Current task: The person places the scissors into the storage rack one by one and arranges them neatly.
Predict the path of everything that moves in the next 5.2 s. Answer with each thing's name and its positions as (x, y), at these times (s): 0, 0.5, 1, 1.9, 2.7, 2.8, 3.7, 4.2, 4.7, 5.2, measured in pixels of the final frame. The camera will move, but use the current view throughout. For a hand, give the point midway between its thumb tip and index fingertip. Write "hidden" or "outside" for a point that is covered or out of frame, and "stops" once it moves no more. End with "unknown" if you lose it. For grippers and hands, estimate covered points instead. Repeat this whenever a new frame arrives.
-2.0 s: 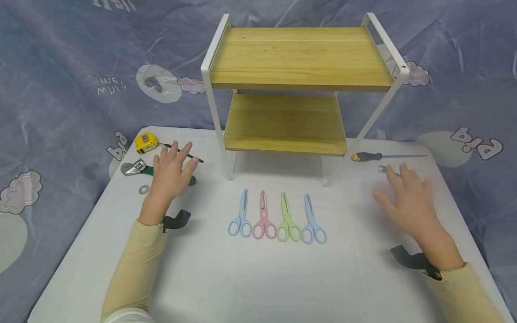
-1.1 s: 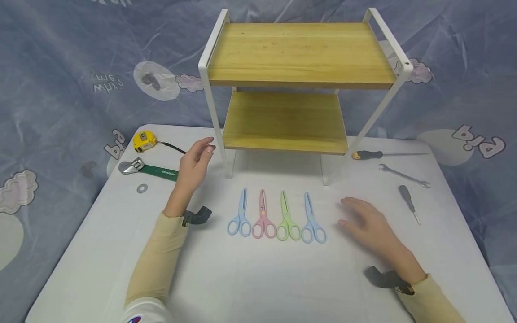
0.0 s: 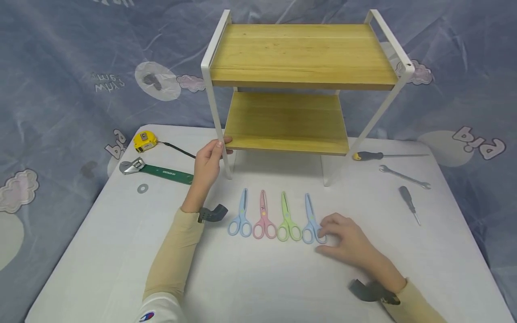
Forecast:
light blue scissors: (312, 223) (312, 223) (312, 222) (316, 219) (313, 224) (313, 225) (312, 225) (311, 223) (312, 221) (315, 209)
right hand: (324, 244) (325, 244) (327, 243) (330, 231) (322, 241) (322, 242) (319, 241) (319, 239) (320, 237) (323, 223)

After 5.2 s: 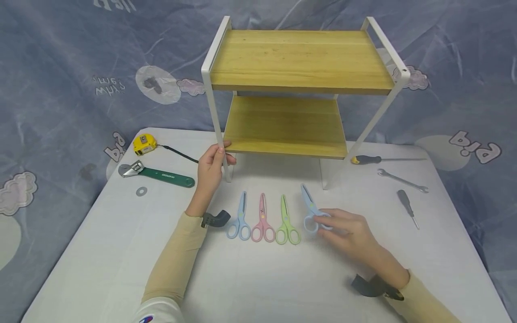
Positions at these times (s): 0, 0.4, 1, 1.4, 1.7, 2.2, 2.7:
light blue scissors: (313, 212) (306, 198) (290, 159) (274, 100) (253, 68) (237, 62) (234, 61)
right hand: (322, 226) (319, 212) (308, 175) (286, 120) (260, 82) (237, 66) (235, 67)

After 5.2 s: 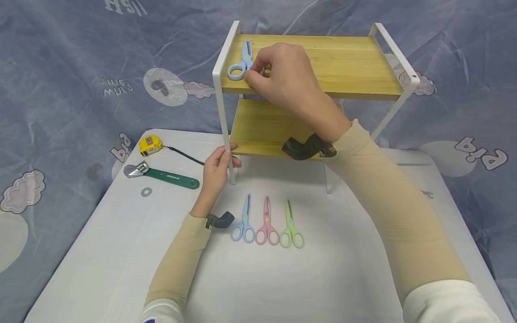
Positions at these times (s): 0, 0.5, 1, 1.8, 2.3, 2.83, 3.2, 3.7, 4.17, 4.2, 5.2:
right hand: (257, 75) (259, 75) (259, 74) (262, 77) (287, 139) (301, 204) (303, 229) (302, 250) (304, 248) (305, 248) (309, 241)

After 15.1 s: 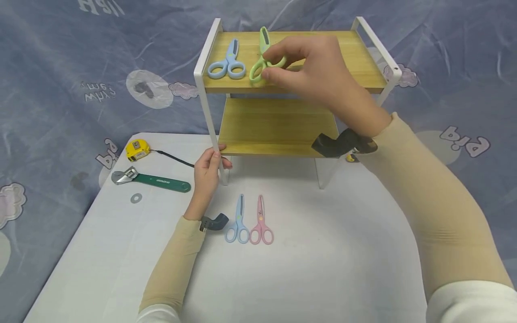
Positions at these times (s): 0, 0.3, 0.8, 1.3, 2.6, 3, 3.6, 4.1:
right hand: (270, 67) (267, 63) (269, 61) (270, 64) (271, 62) (272, 63) (273, 63) (282, 68)

